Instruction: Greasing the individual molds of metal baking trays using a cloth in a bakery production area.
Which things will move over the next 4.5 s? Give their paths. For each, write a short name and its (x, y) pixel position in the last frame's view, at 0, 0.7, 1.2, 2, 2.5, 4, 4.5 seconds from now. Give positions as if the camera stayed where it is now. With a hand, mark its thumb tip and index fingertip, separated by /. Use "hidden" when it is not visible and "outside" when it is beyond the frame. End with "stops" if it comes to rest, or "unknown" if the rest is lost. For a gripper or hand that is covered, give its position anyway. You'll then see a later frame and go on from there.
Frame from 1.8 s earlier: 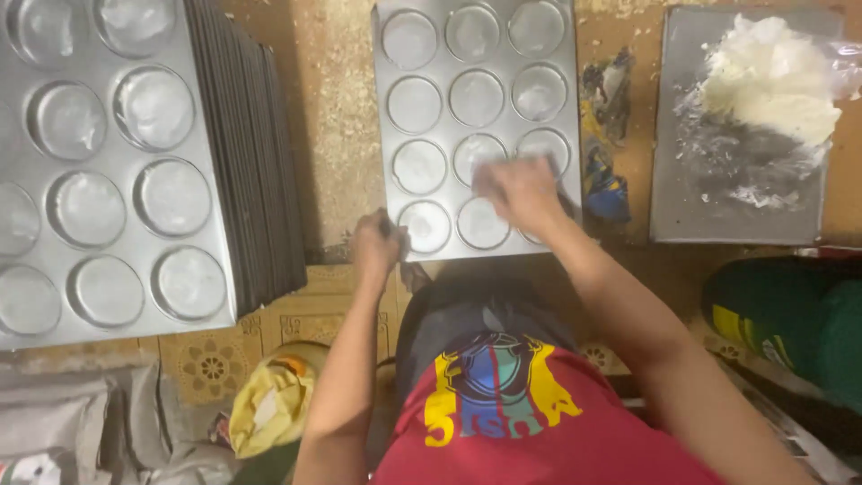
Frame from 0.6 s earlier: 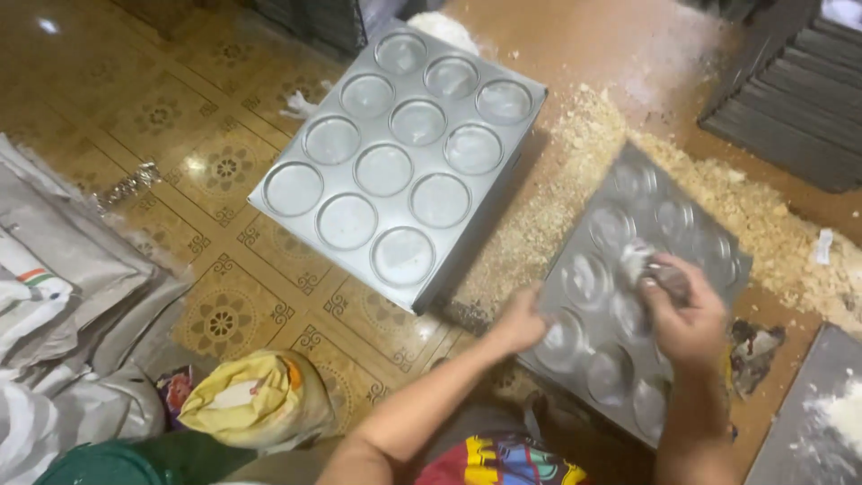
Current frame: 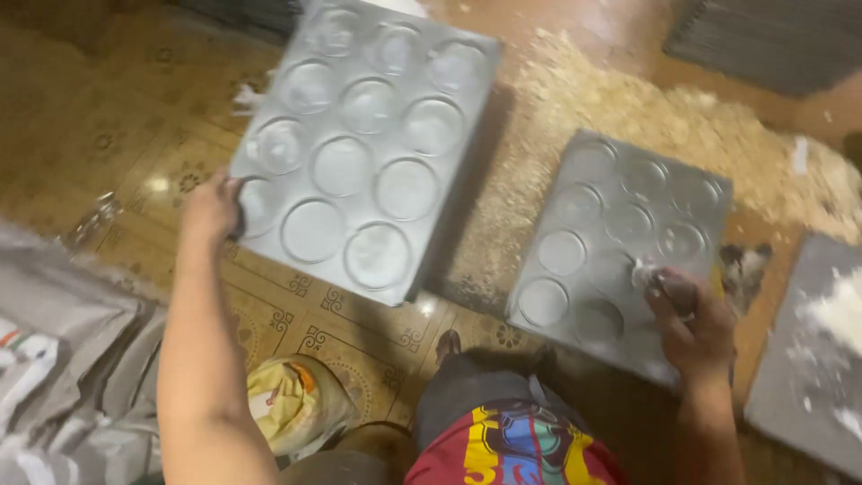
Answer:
twelve-mold metal baking tray: (356, 137) (312, 144) stops
dark round greasing pad: (660, 283) (848, 355) (835, 365) stops
blue and yellow cloth: (699, 348) (699, 348) (634, 341) (640, 290) (641, 244) (614, 181) (591, 184)
left hand: (230, 181)/(226, 173) (575, 254)/(564, 214) (552, 272)/(533, 243) (549, 275)/(530, 246) (551, 275)/(532, 246) (543, 273)/(526, 241) (550, 270)/(528, 244)
right hand: (654, 289)/(666, 271) (835, 351)/outside (676, 347)/(680, 341) (653, 288)/(657, 287) (677, 240)/(676, 237) (609, 175)/(610, 173) (606, 184)/(602, 174)

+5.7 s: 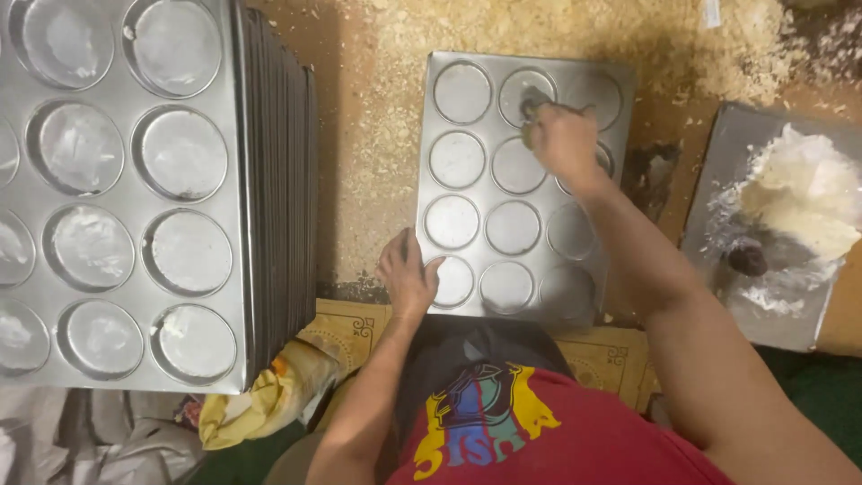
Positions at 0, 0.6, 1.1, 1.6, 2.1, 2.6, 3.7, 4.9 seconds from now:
blue and yellow cloth: (535, 105) (607, 80) (446, 70) (603, 145) (585, 148) (506, 130) (476, 190) (574, 209)
right hand: (540, 122)/(545, 121) (609, 79)/(604, 77) (450, 83)/(445, 68) (596, 156)/(596, 152) (593, 161)/(576, 163) (501, 135)/(492, 126) (485, 208)/(480, 201) (563, 215)/(564, 209)

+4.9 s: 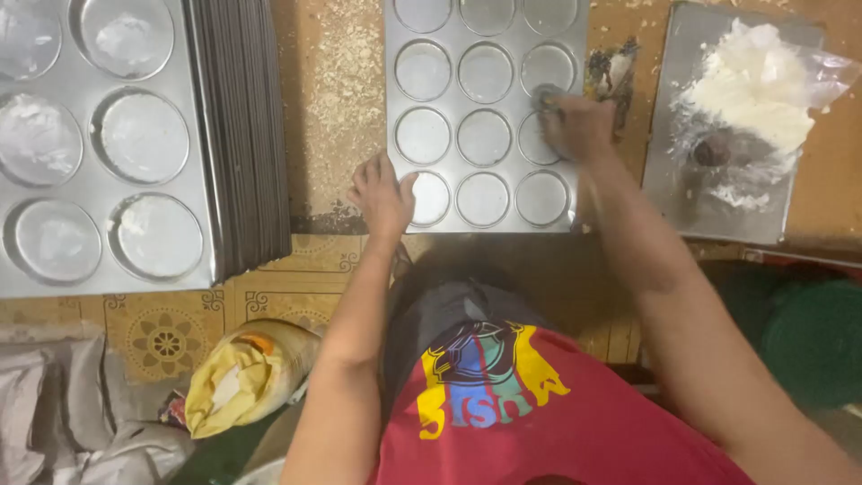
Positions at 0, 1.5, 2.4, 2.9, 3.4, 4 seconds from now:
twelve-mold metal baking tray: (485, 104) (479, 138) (482, 143) (480, 141) (478, 138) (484, 106)
blue and yellow cloth: (547, 101) (415, 235) (416, 227) (406, 228) (452, 209) (422, 164)
left hand: (414, 174)/(385, 152) (401, 158)/(380, 155) (401, 160)/(385, 161) (404, 161)/(386, 167) (403, 159)/(386, 163) (401, 153)/(388, 147)
right hand: (537, 109)/(537, 105) (422, 243)/(421, 237) (396, 206)/(404, 222) (391, 219)/(406, 223) (454, 219)/(458, 227) (431, 170)/(437, 174)

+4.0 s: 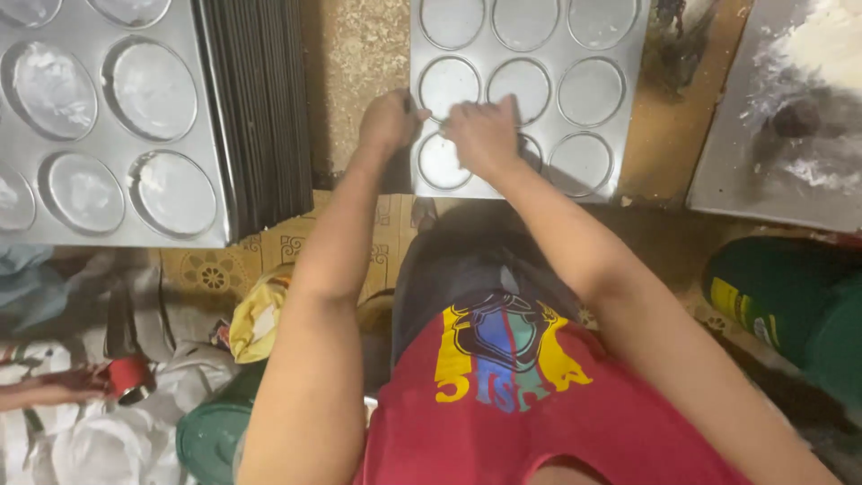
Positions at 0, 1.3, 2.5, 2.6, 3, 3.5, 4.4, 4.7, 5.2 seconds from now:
twelve-mold metal baking tray: (523, 61) (522, 38) (520, 48) (521, 43) (518, 39) (519, 47) stops
blue and yellow cloth: (448, 127) (548, 111) (555, 136) (584, 133) (594, 93) (620, 56) outside outside outside
left hand: (426, 114)/(413, 105) (432, 59)/(408, 47) (431, 64)/(406, 35) (431, 64)/(406, 34) (429, 63)/(404, 30) (427, 64)/(405, 32) (427, 58)/(404, 34) (425, 66)/(401, 39) (428, 70)/(406, 44)
right hand: (458, 134)/(464, 138) (540, 122)/(546, 128) (564, 133)/(567, 137) (582, 136)/(585, 139) (586, 94)/(591, 100) (609, 53)/(615, 55) outside outside outside

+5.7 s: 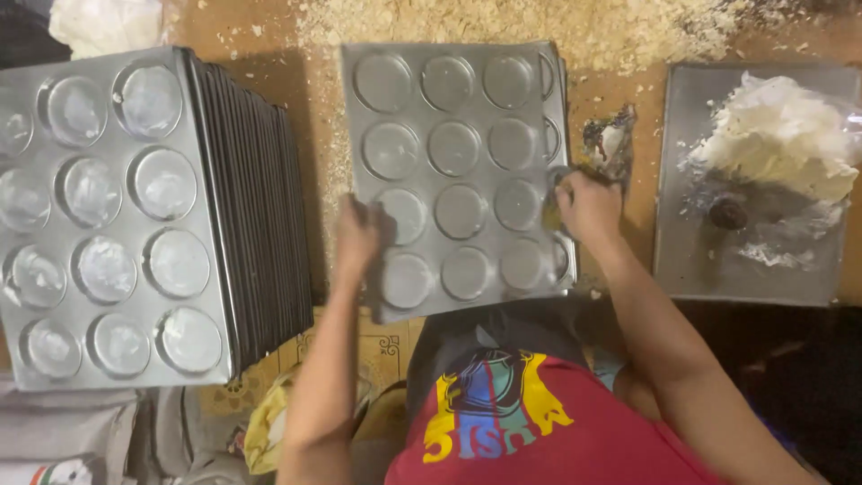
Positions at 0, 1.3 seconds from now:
dark round greasing pad: (727, 213) (743, 202)
blue and yellow cloth: (558, 191) (601, 229)
left hand: (374, 204)/(363, 207) (394, 213)/(375, 197)
right hand: (563, 186)/(567, 184) (717, 206)/(737, 200)

